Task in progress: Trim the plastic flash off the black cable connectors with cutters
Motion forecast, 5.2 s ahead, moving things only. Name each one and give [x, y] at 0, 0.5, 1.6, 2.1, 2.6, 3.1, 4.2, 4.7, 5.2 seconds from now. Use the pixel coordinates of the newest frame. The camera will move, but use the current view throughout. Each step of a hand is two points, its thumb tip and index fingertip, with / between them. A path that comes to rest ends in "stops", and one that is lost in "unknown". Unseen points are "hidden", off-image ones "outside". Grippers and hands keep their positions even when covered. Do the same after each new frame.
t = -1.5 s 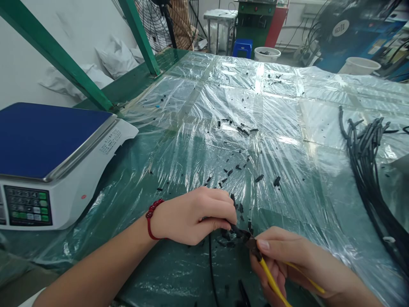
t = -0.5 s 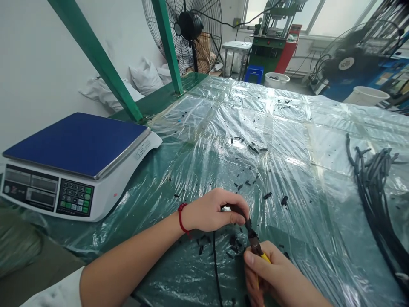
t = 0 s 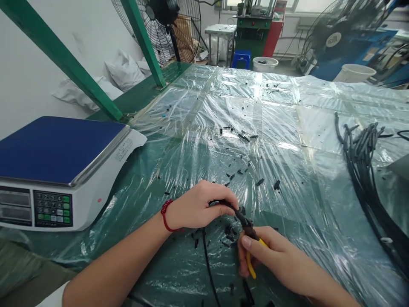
yellow-handled cutters: [254, 241] [257, 257] [258, 238] [256, 236] [261, 230] [260, 243] [257, 234] [254, 235] [275, 241]
black cable with connector: [204, 238] [206, 240] [210, 248] [203, 255] [200, 256] [197, 257] [217, 254] [212, 263] [209, 261]
left hand: [234, 210]/[238, 213] [238, 217]/[241, 221] [243, 216]/[241, 215] [242, 216]/[244, 224] [243, 213]/[248, 206] [250, 218]/[249, 230] [250, 206]/[242, 221] [253, 216]/[244, 231] [254, 216]/[251, 230]
right hand: [241, 237]/[243, 269] [245, 240]/[252, 284] [258, 232]/[244, 261] [255, 233]/[244, 255] [248, 226]/[255, 249] [254, 243]/[251, 254] [256, 225]/[259, 233] [259, 217]/[261, 232] [276, 211]/[282, 229]

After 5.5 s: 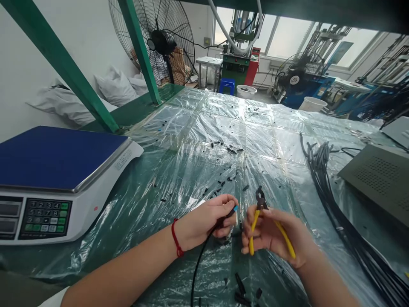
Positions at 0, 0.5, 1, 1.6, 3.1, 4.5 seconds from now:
yellow-handled cutters: [263, 215] [253, 221] [247, 224] [242, 231] [248, 231] [244, 237]
black cable with connector: [204, 246] [208, 233] [218, 228] [223, 226] [225, 229] [235, 229]
left hand: [240, 201]/[238, 210] [239, 199]/[234, 205] [239, 204]/[238, 207] [230, 207]/[222, 208] [242, 210]/[241, 212] [235, 216]/[242, 209]
right hand: [260, 210]/[250, 221] [248, 225]/[240, 231] [250, 242]/[234, 240] [242, 248]/[228, 247] [256, 247]/[236, 249] [246, 227]/[232, 257]

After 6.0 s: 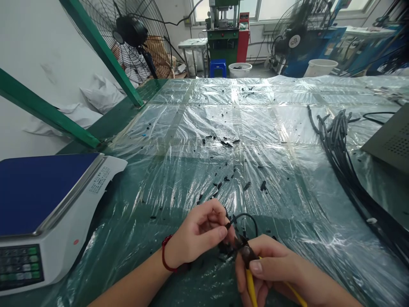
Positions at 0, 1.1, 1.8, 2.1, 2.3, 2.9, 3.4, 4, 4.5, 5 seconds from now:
yellow-handled cutters: [251, 266] [249, 271] [249, 273] [251, 284] [251, 287] [253, 286] [252, 289] [254, 292] [257, 290] [257, 287]
black cable with connector: [247, 216] [243, 224] [234, 232] [234, 229] [233, 230] [230, 230] [231, 230] [232, 232] [240, 237] [249, 231]
left hand: [228, 229]/[226, 230] [231, 243]/[234, 236] [233, 250]/[241, 237] [233, 258]/[242, 251] [234, 257]/[244, 253] [235, 259]/[247, 258] [237, 264]/[245, 252] [237, 280]/[247, 258] [243, 299]/[252, 264] [238, 279]/[245, 272]
right hand: [249, 266]/[239, 291] [249, 280]/[235, 299] [249, 262]/[237, 303] [249, 273]/outside [248, 276]/outside [249, 283]/outside [254, 280]/outside [253, 283]/outside [254, 272]/outside [252, 262]/outside

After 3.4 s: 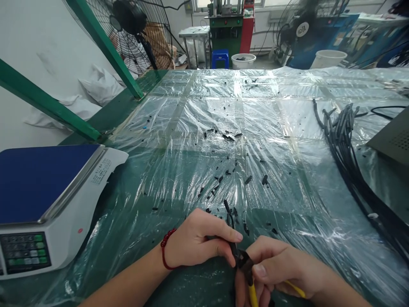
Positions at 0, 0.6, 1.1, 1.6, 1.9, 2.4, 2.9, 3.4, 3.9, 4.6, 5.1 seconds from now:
yellow-handled cutters: [251, 277] [253, 280] [255, 279] [255, 276] [253, 281] [246, 273] [240, 267] [244, 270] [254, 269] [252, 242] [247, 263]
black cable with connector: [231, 222] [232, 223] [240, 228] [249, 222] [244, 222] [241, 216] [240, 213] [246, 216] stops
left hand: [237, 254]/[245, 242] [237, 269]/[247, 248] [242, 287]/[252, 254] [237, 268]/[245, 262] [235, 266]/[240, 256] [234, 257]/[237, 250] [227, 250]/[237, 246] [231, 252]/[241, 244] [257, 283]/[257, 250] [240, 250]/[233, 241] [237, 263]/[241, 238]
right hand: [254, 269]/[236, 300] [252, 272]/[251, 306] [253, 262]/[258, 304] [252, 252]/[255, 303] [252, 261]/[255, 306] [250, 276]/[239, 299] [242, 265]/[231, 284] [239, 260]/[235, 285] [248, 249]/[248, 283] [255, 241]/[239, 251] outside/[229, 263]

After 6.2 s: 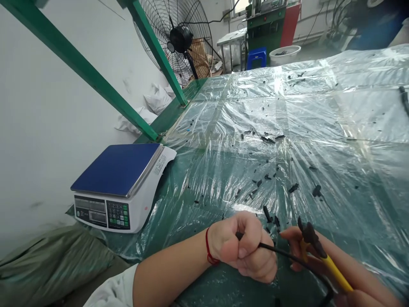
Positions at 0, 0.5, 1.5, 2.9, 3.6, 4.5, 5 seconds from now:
yellow-handled cutters: [326, 258] [336, 256] [310, 245] [301, 240] [295, 236] [297, 239] [296, 246]
black cable with connector: [288, 255] [288, 231] [283, 245] [291, 251] [287, 252] [278, 253] [278, 246]
left hand: [203, 259]/[233, 260] [249, 230]/[277, 247] [276, 216]/[289, 222] [272, 217]/[288, 214] [271, 216]/[286, 213] [273, 223]/[288, 210] [270, 228]/[284, 195]
right hand: [330, 290]/[296, 234] [337, 285]/[303, 235] [324, 259]/[299, 226] [309, 246]/[299, 215] [298, 240]/[291, 212] [300, 246]/[291, 218] [300, 262]/[281, 231]

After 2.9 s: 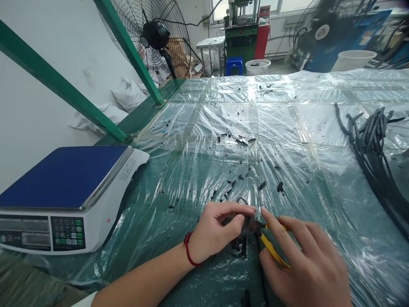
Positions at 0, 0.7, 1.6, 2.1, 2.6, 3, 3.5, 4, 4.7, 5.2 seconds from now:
yellow-handled cutters: [266, 236] [261, 233] [263, 236] [262, 242] [255, 245] [256, 239] [264, 244] [295, 217] [278, 210] [282, 227]
black cable with connector: [258, 247] [254, 250] [246, 252] [244, 245] [258, 223] [254, 219] [246, 229] [249, 224] [210, 240] [210, 280]
left hand: [243, 218]/[256, 214] [242, 217]/[254, 213] [243, 224]/[255, 210] [239, 228]/[250, 196] [234, 229]/[234, 215] [235, 223]/[235, 216] [236, 223]/[235, 221] [227, 214]/[236, 210] [232, 197]/[228, 210] [260, 244]/[250, 247]
right hand: [273, 240]/[264, 213] [265, 237]/[258, 211] [266, 242]/[258, 216] [264, 257]/[250, 230] [263, 237]/[244, 266] [260, 231]/[248, 259] [262, 232]/[254, 260] [286, 216]/[296, 236] [287, 212]/[269, 222] [265, 230]/[265, 234]

